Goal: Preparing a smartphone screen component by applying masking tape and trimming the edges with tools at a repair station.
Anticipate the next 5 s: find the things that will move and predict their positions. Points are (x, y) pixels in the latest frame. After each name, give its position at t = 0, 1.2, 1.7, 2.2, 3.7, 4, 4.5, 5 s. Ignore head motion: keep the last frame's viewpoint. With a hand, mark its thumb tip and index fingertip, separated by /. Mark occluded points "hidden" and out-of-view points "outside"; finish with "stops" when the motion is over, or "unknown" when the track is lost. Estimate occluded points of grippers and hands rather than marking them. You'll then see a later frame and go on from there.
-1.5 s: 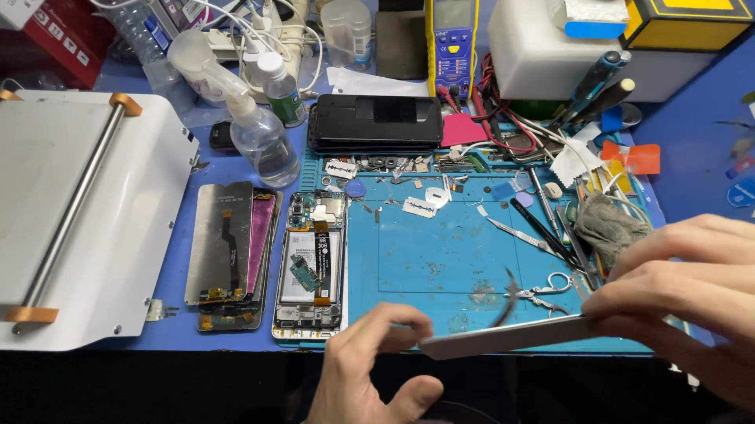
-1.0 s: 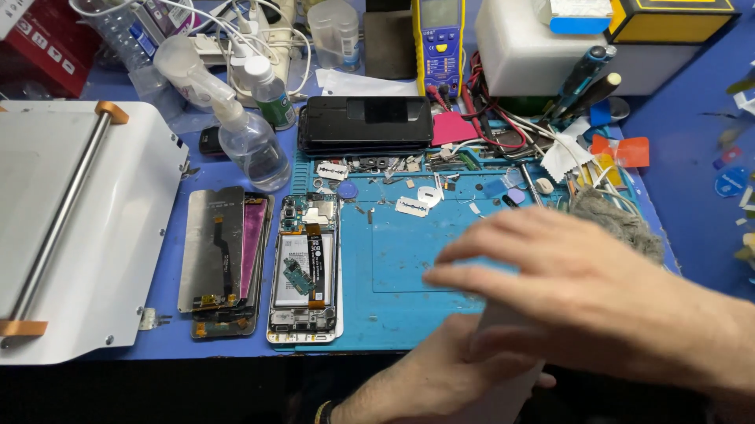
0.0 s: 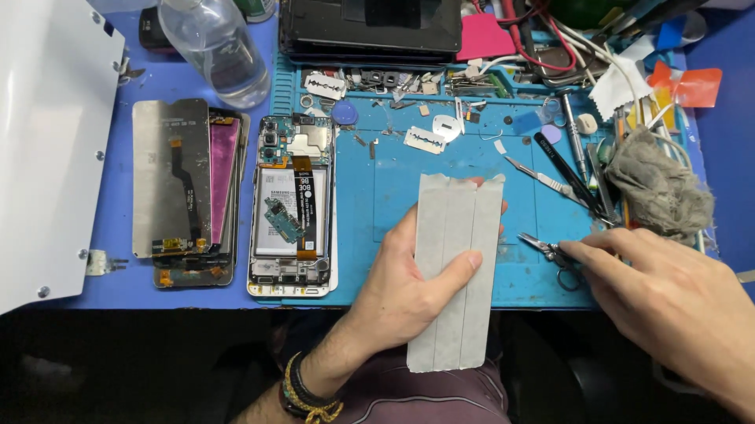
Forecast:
tape-covered phone screen: (454, 273) (461, 273) (461, 277) (458, 276) (465, 290) (465, 292) (465, 293) (465, 298)
small metal scissors: (552, 252) (543, 237) (524, 228) (520, 236) (540, 247) (539, 249) (540, 254) (548, 252)
left hand: (470, 261)/(476, 191) (476, 265)/(476, 234) (476, 272)/(478, 236) (471, 285)/(486, 237) (484, 290)/(499, 247) (483, 293)/(498, 251) (481, 297)/(499, 260) (481, 299)/(497, 268)
right hand: (596, 277)/(570, 243) (540, 278)/(548, 240) (524, 265)/(531, 229) (525, 278)/(533, 248) (561, 281)/(559, 237) (560, 282)/(558, 241) (565, 278)/(559, 241) (573, 267)/(570, 248)

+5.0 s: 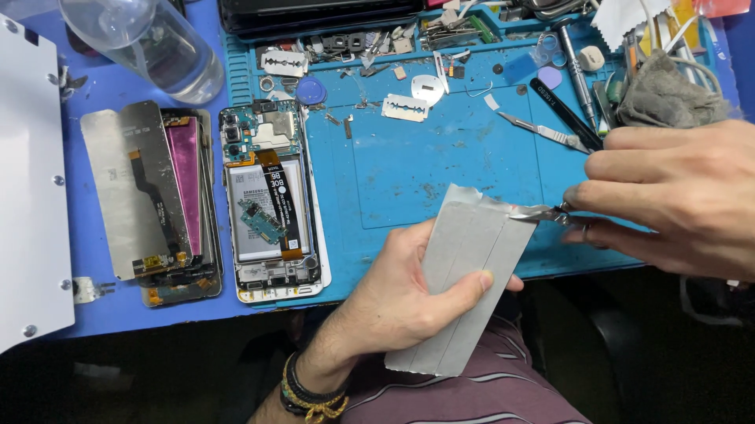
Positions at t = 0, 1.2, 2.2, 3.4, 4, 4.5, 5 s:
tape-covered phone screen: (461, 283) (457, 273) (461, 291) (458, 300) (462, 302) (457, 296) (456, 299)
small metal scissors: (554, 214) (570, 205) (552, 228) (529, 239) (537, 222) (531, 232) (524, 234)
left hand: (478, 284)/(495, 245) (481, 268)/(495, 198) (493, 248)/(493, 237) (501, 264)/(497, 248) (488, 257)/(494, 238) (482, 262)/(490, 249) (484, 265)/(494, 246)
right hand: (584, 229)/(580, 209) (584, 244)/(591, 205) (579, 260)/(567, 216) (550, 265)/(562, 230) (570, 248)/(568, 227) (553, 260)/(559, 229) (547, 267)/(550, 229)

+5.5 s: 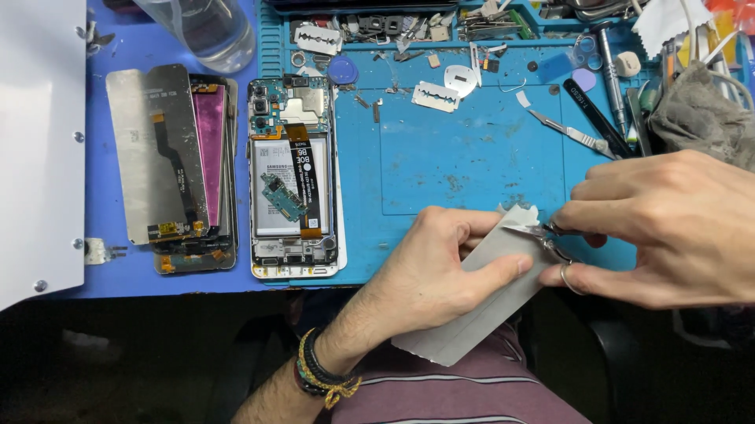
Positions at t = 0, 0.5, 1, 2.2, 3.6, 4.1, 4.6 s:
tape-covered phone screen: (478, 292) (478, 300) (472, 311) (477, 311) (477, 310) (481, 256) (468, 256)
small metal scissors: (544, 236) (550, 240) (559, 246) (562, 250) (578, 220) (615, 212) (583, 238)
strip of masking tape trimmings: hidden (526, 220) (523, 228) (533, 238) (536, 203) (573, 189) (536, 214)
left hand: (513, 267)/(530, 245) (520, 275)/(512, 281) (516, 290)/(507, 291) (517, 298)/(503, 295) (519, 290)/(518, 276) (473, 200)/(451, 112) (459, 189)/(470, 148)
right hand: (565, 273)/(574, 240) (574, 274)/(583, 244) (598, 265)/(593, 243) (590, 279)/(572, 232) (600, 231)/(586, 212) (624, 226)/(612, 196) (598, 234)/(586, 205)

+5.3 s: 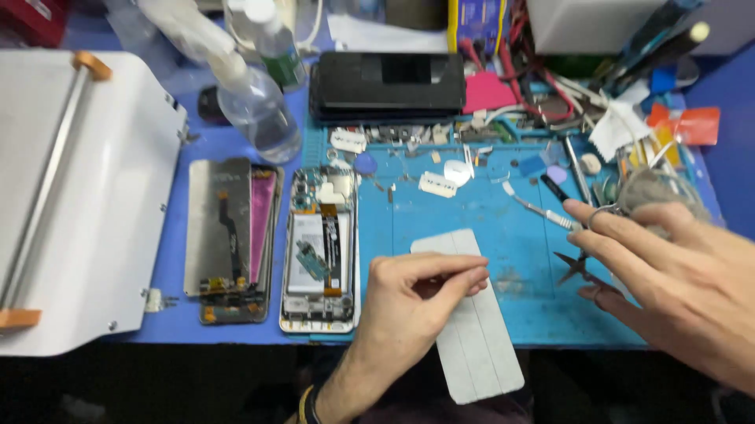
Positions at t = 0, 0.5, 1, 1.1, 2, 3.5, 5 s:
left hand: (482, 280)/(487, 264) (490, 274)/(503, 251) (496, 280)/(519, 237) (495, 292)/(533, 248) (504, 280)/(504, 263) (467, 290)/(480, 272) (465, 292)/(477, 276)
right hand: (593, 294)/(572, 237) (554, 274)/(551, 245) (507, 262)/(491, 242) (510, 260)/(501, 246) (507, 273)/(514, 245) (557, 277)/(552, 272) unknown

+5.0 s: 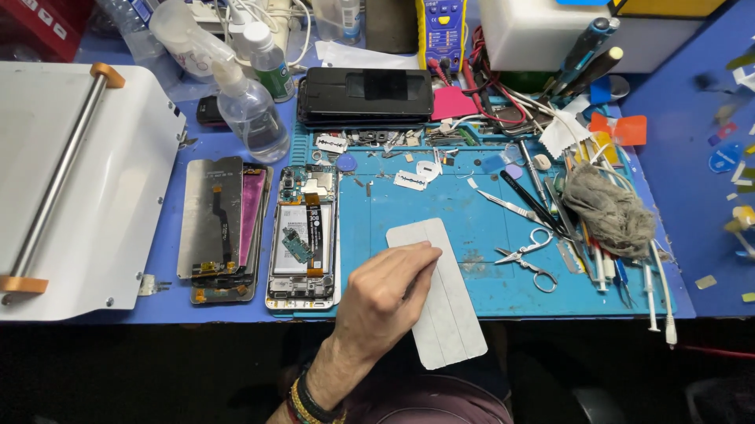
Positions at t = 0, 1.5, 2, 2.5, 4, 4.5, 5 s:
crumpled grey cloth: (609, 211) (609, 211) (609, 211) (609, 211) (595, 194) (604, 198) (614, 192)
left hand: (429, 269)/(437, 251) (411, 255)/(417, 237) (407, 265)/(417, 247) (442, 364)/(448, 323) (443, 331)/(457, 313) stops

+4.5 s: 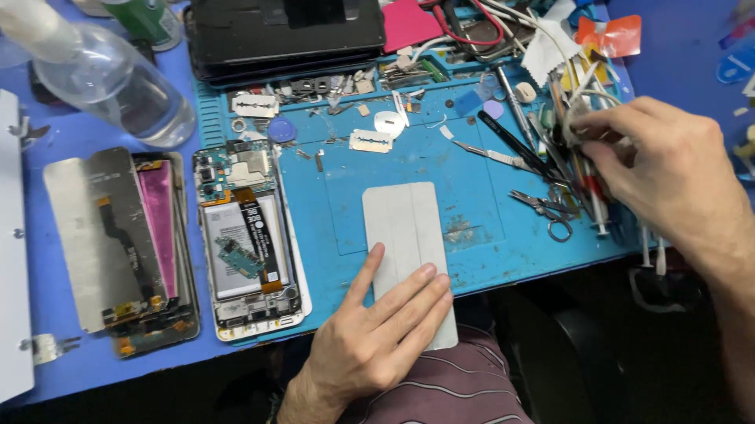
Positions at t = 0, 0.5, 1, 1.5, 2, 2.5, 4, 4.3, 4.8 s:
tape-covered phone screen: (409, 267) (413, 273) (405, 278) (404, 278) (403, 277) (399, 271) (395, 268) (391, 268) (389, 270)
white plastic pry pick: hidden hidden hidden hidden (494, 80) (505, 167) (415, 273) (403, 296) (397, 275)
clear film with blue tab: (472, 100) (472, 100) (470, 98) (483, 69) (483, 31) hidden hidden hidden hidden
left hand: (438, 317)/(450, 299) (436, 320)/(452, 299) (433, 316)/(443, 299) (432, 317)/(442, 300) (430, 319)/(440, 298) (427, 313)/(438, 298) (427, 332)/(432, 326) (423, 335)/(426, 329) (423, 333)/(426, 330)
right hand: (603, 143)/(589, 115) (507, 96)/(497, 78) (508, 92)/(480, 68) (510, 71)/(496, 53) (514, 72)/(492, 16) (528, 171)/(519, 139) (444, 289)/(417, 274) (436, 300)/(407, 288) (428, 272)/(404, 266)

